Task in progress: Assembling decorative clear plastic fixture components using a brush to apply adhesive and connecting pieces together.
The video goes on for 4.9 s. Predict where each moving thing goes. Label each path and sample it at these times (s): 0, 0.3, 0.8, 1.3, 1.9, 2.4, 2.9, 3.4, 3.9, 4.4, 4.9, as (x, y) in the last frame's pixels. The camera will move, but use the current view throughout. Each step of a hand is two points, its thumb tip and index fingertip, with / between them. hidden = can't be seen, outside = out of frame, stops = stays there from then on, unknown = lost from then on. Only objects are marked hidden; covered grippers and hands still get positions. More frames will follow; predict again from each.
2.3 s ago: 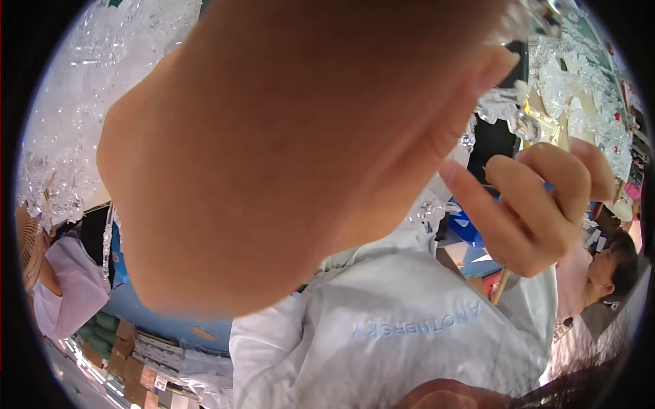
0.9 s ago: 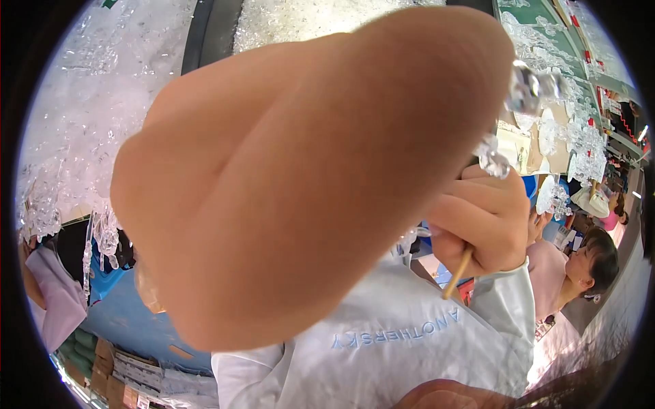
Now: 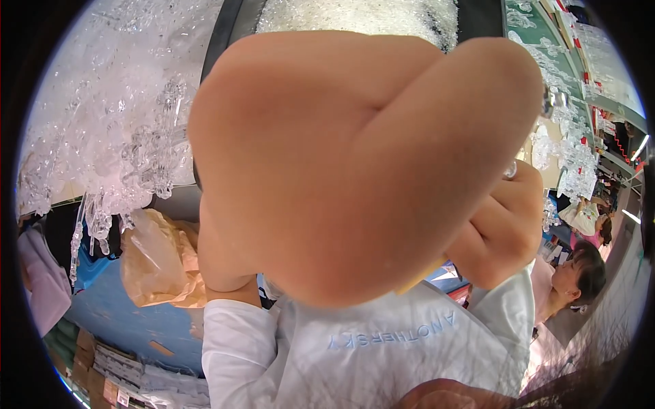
clear plastic cross ornament with round base: (512, 167) (512, 169) (514, 173) (504, 165) (492, 157) (491, 163) (491, 159) (437, 186) (452, 160) (422, 164) (446, 169)
small wooden brush with gold ferrule: (414, 281) (444, 273) (437, 271) (450, 266) (443, 261) (445, 264) (444, 263) (475, 246) (499, 232) (478, 197) (494, 230)
left hand: (350, 49)/(315, 3) (345, 57)/(311, 12) (341, 65)/(316, 19) (354, 67)/(331, 22) (372, 74)/(360, 25) (377, 81)/(370, 33) (362, 91)/(357, 39) (402, 106)/(418, 52) (450, 109)/(423, 45) (415, 67)/(369, 0) (443, 83)/(407, 8)
right hand: (475, 242)/(466, 205) (456, 207)/(449, 178) (443, 191)/(440, 176) (442, 203)/(442, 176) (439, 199)/(439, 181) (445, 199)/(445, 183) (437, 196)/(439, 183) (487, 251)/(497, 223) (552, 281)/(558, 243) (452, 192)/(461, 169) (495, 261)/(501, 243)

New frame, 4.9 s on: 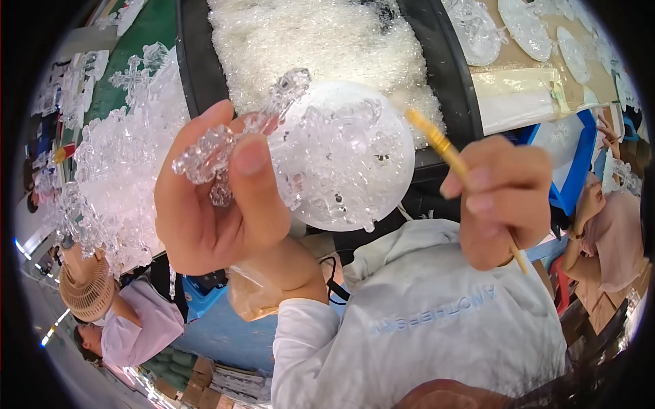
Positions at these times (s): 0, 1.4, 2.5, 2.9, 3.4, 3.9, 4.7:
clear plastic cross ornament with round base: (322, 153) (330, 150) (322, 143) (318, 142) (322, 167) (336, 180) hidden
small wooden brush with gold ferrule: (466, 179) (462, 209) (491, 136) (502, 119) (472, 149) (469, 156) hidden
left hand: (237, 125)/(199, 107) (271, 200)/(194, 180) (205, 137)/(164, 128) (202, 148)/(164, 132) (285, 161)/(232, 121) (316, 123)/(264, 109) (336, 76)/(283, 62)
right hand: (486, 217)/(479, 193) (416, 197)/(424, 186) (503, 160)/(529, 131) (570, 141)/(550, 103) (444, 154)/(417, 130) (456, 129)/(428, 120) (454, 124)/(408, 125)

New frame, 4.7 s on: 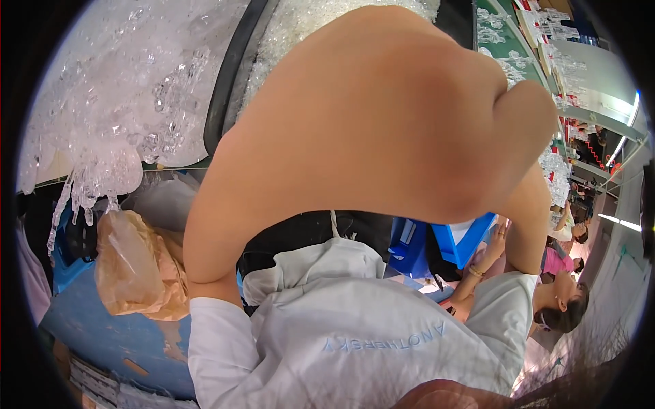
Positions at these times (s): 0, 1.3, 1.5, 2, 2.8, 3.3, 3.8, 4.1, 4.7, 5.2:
clear plastic cross ornament with round base: hidden (508, 158) (577, 206) (509, 202) (489, 187) (473, 176) (458, 167) (457, 165) (464, 162) (473, 168)
small wooden brush with gold ferrule: hidden (453, 274) (432, 264) (467, 224) (491, 191) (476, 199) (461, 193) (458, 190) (464, 223) (469, 264)
left hand: (473, 98)/(504, 82) (543, 125)/(571, 105) (619, 197)/(626, 188) (530, 192)/(535, 187) (509, 175)/(514, 170) (496, 161)/(501, 152) (476, 81)/(489, 63) (474, 73)/(482, 66) (506, 101)/(509, 84) (354, 149)/(356, 98)
right hand: (452, 165)/(431, 151) (446, 237)/(456, 237) (428, 240)/(438, 241) (488, 216)/(498, 207) (505, 181)/(504, 165) (471, 196)/(486, 179) (435, 189)/(483, 182) (432, 188)/(480, 182) (449, 179)/(485, 184) (473, 220)/(471, 222)

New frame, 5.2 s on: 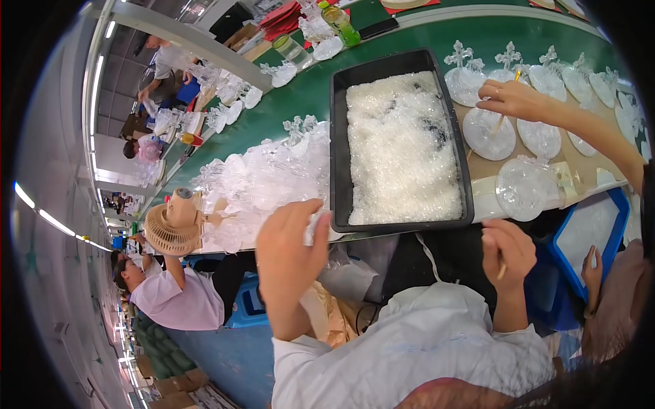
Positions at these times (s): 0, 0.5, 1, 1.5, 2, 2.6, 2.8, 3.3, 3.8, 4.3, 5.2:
small wooden brush with gold ferrule: (501, 270) (428, 214) (434, 219) (430, 217) (438, 191) (449, 154) (445, 185) (463, 184) (426, 177) (413, 190) (423, 169)
clear plastic cross ornament with round base: (325, 46) (325, 46) (325, 49) (305, 54) (354, 102) (369, 143) (370, 151) (361, 154) (361, 152) (347, 146) (348, 148)
left hand: (327, 214)/(319, 207) (286, 46)/(285, 40) (304, 36)/(304, 31) (286, 39)/(285, 36) (291, 93)/(289, 86) (334, 118)/(304, 91) (323, 123)/(302, 105) (301, 139)/(281, 127) (307, 137)/(282, 130) (320, 156)/(287, 150) (316, 145)/(281, 141)
right hand: (486, 230)/(490, 232) (410, 204)/(418, 206) (411, 208)/(424, 215) (410, 206)/(416, 206) (417, 109)/(409, 90) (429, 132)/(402, 122) (443, 138)/(418, 126) (514, 220)/(484, 175) (448, 196)/(435, 179) (429, 215)/(424, 196) (400, 183)/(398, 169)

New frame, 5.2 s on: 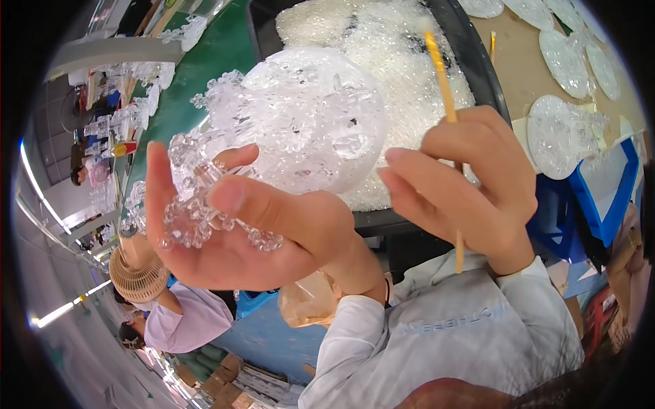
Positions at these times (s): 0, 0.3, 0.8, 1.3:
small wooden brush with gold ferrule: (454, 143) (433, 149) (423, 157) (438, 163)
clear plastic cross ornament with round base: (292, 138) (321, 135) (311, 145) (327, 139)
left hand: (206, 187)/(146, 194) (222, 203)/(156, 201) (233, 222)/(166, 207) (204, 241)/(151, 222)
right hand: (407, 166)/(410, 155) (399, 167)/(395, 153) (400, 173)/(389, 152) (399, 189)/(404, 168)

